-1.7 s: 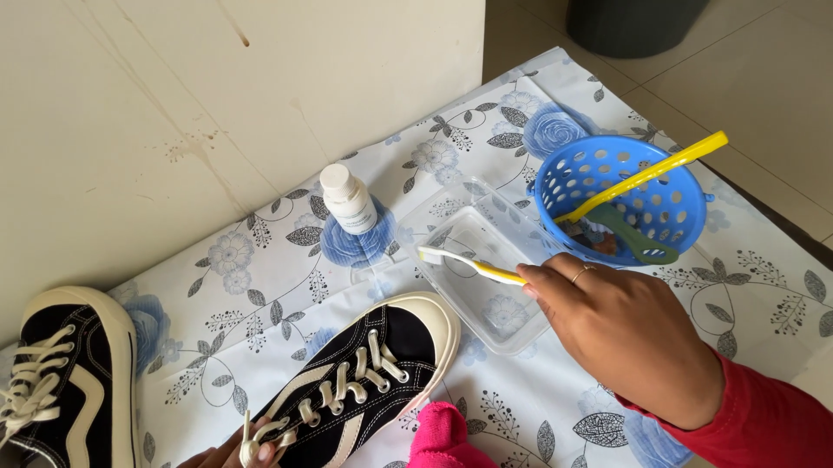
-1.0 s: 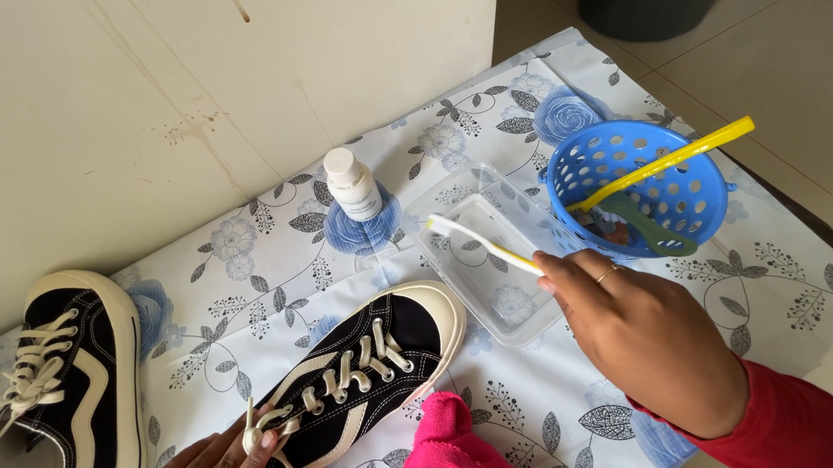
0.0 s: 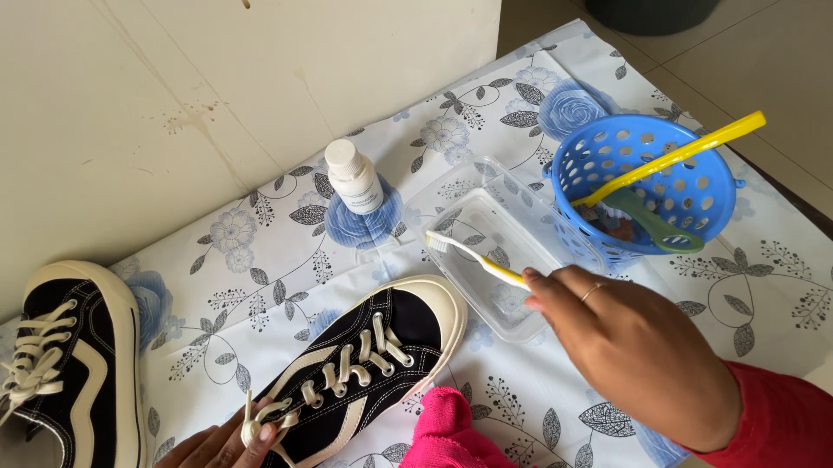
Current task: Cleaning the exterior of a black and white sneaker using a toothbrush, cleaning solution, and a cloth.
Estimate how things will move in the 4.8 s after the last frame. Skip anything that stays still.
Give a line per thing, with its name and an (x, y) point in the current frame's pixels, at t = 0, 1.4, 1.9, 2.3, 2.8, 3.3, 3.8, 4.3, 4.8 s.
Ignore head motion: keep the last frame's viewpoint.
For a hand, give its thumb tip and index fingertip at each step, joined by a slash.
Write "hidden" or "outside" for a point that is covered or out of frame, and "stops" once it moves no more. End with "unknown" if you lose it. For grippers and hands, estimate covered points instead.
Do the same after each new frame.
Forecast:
yellow and white toothbrush: (492, 265) (502, 253) (511, 231) (469, 337) (375, 424) outside outside outside outside
left hand: (270, 462)/(266, 416) (280, 445)/(284, 425) outside/(268, 447) outside/(272, 446) outside/(259, 465) outside/(225, 439) outside/(229, 419) outside/(233, 413) outside/(236, 434)
right hand: (542, 308)/(535, 282) (558, 292)/(547, 275) (583, 261)/(559, 228) (538, 336)/(500, 312) (433, 401)/(404, 391) (345, 463)/(331, 463) outside outside outside

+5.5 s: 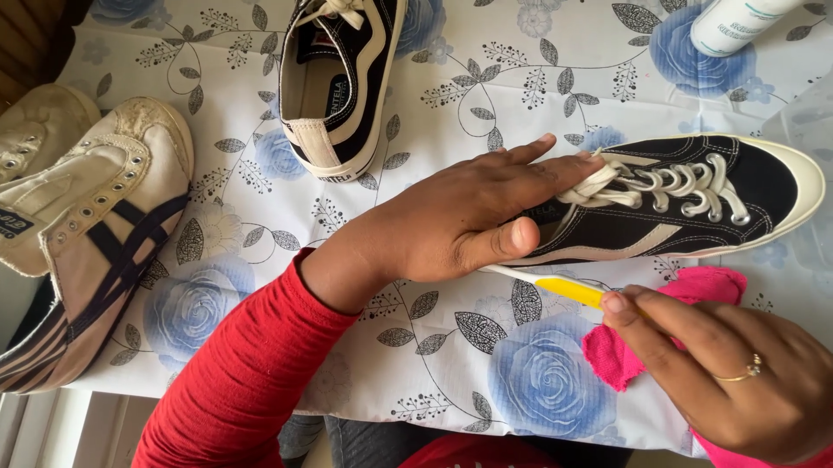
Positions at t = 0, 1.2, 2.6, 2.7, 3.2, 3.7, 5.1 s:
yellow and white toothbrush: (541, 282) (545, 285) (586, 282) (619, 277) (578, 280) (563, 283) (580, 284)
left hand: (531, 237)/(589, 162) (538, 254)/(587, 163) (475, 187)/(555, 185) (477, 188)/(554, 186) (472, 189)/(552, 186) (489, 183)/(557, 180) (496, 182)/(556, 172)
right hand: (620, 309)/(612, 298) (624, 322)/(615, 303) (658, 336)/(650, 306) (689, 337)/(692, 306) (649, 335)/(637, 304) (637, 326)/(623, 306) (665, 339)/(645, 310)

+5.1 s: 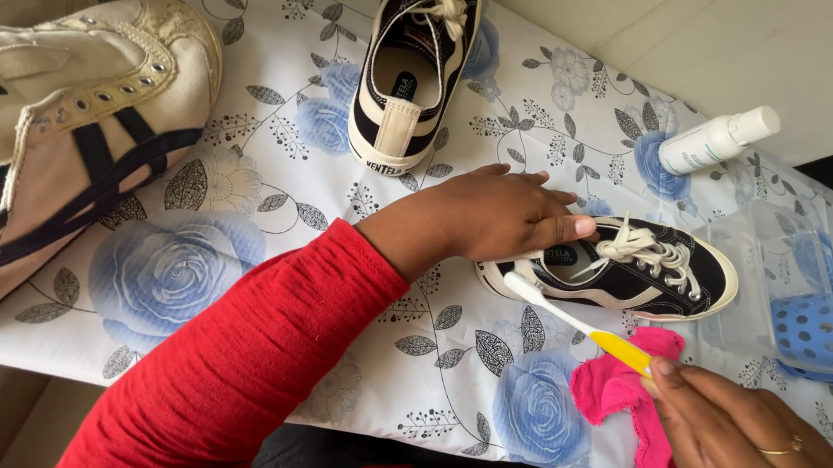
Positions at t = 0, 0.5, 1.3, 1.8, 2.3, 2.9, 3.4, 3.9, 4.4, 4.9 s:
yellow and white toothbrush: (594, 333) (599, 328) (612, 329) (618, 323) (624, 331) (615, 329) (633, 330) (640, 332) (630, 335) (625, 340)
left hand: (588, 228)/(594, 232) (588, 229)/(591, 234) (604, 257)/(616, 232) (593, 239)/(622, 225) (569, 266)/(605, 238) (570, 255)/(608, 237) (574, 253)/(602, 239) (578, 252)/(605, 242) (582, 280)/(620, 248) (584, 277)/(617, 248)
right hand: (661, 390)/(658, 363) (658, 384)/(657, 364) (684, 358)/(679, 342) (693, 359)/(685, 335) (690, 341)/(683, 348) (665, 343)/(673, 340) (691, 356)/(693, 342) (698, 354)/(704, 340) (688, 360)/(692, 344) (690, 367)/(690, 348)

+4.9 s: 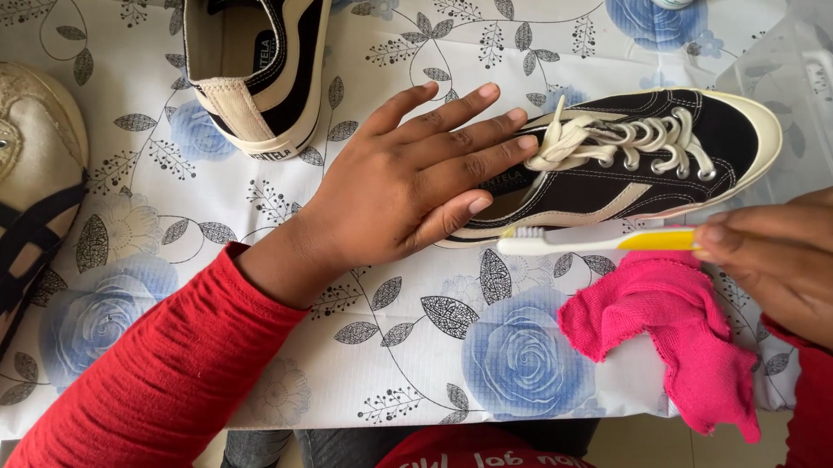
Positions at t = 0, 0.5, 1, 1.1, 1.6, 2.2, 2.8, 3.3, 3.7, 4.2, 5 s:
yellow and white toothbrush: (622, 242) (619, 242) (639, 235) (626, 241) (624, 242) (625, 245) (646, 236) (639, 243) (667, 227) (686, 232) (685, 225)
right hand: (714, 253)/(702, 232) (713, 257)/(702, 231) (736, 250)/(730, 220) (724, 252)/(707, 229) (718, 255)/(707, 227) (731, 265)/(722, 227) (742, 249)/(743, 217) (734, 259)/(722, 226) (765, 241)/(761, 210) (780, 233)/(766, 204) (772, 233)/(762, 196)

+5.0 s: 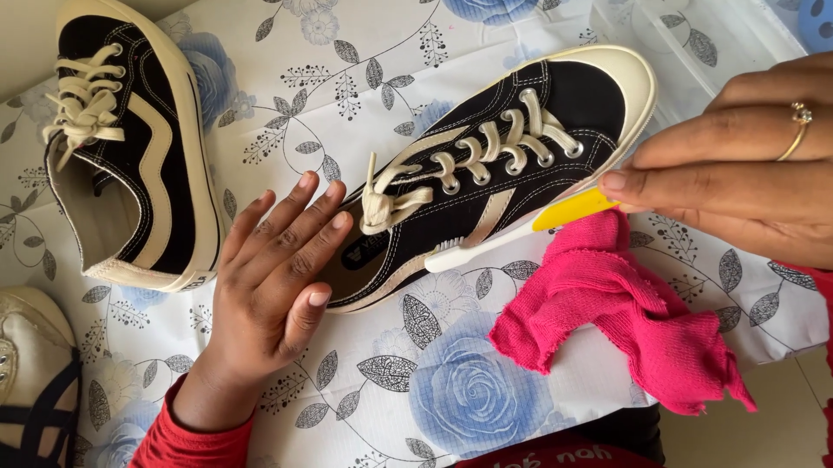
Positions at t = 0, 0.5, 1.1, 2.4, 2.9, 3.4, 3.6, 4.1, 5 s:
yellow and white toothbrush: (536, 224) (566, 220) (559, 223) (595, 189) (595, 193) (611, 160) (610, 154) (606, 162) (614, 160)
left hand: (317, 291)/(348, 220) (318, 290)/(346, 219) (312, 288)/(342, 220) (312, 290)/(344, 221) (317, 291)/(347, 224) (318, 292)/(347, 220) (317, 291)/(346, 219) (316, 291)/(345, 220) (352, 314)/(374, 257)
right hand: (627, 201)/(592, 173) (657, 193)/(630, 172) (654, 185)/(624, 181) (707, 147)/(664, 141) (702, 160)/(665, 151) (722, 134)/(688, 114) (720, 131)/(682, 105) (714, 144)/(676, 118) (725, 134)/(686, 113)

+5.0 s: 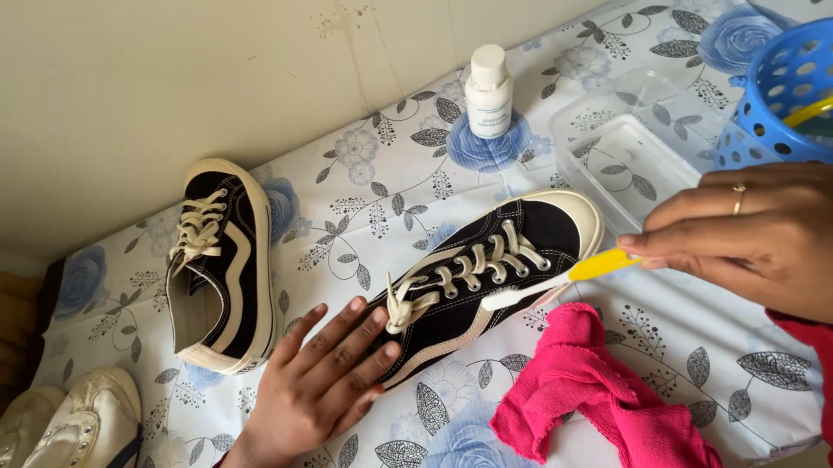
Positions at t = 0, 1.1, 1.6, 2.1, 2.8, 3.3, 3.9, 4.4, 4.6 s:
yellow and white toothbrush: (573, 274) (578, 278) (582, 270) (572, 281) (574, 283) (573, 299) (576, 297) (590, 280) (573, 284)
left hand: (378, 393)/(397, 346) (399, 412)/(404, 344) (401, 415)/(404, 343) (400, 414)/(405, 341) (392, 423)/(403, 338) stops
right hand: (648, 257)/(613, 244) (653, 266)/(622, 248) (662, 265)/(625, 239) (676, 264)/(623, 257) (658, 274)/(620, 254) (659, 281)/(617, 262) (655, 286)/(617, 258) (684, 279)/(642, 252) (656, 278)/(610, 255)

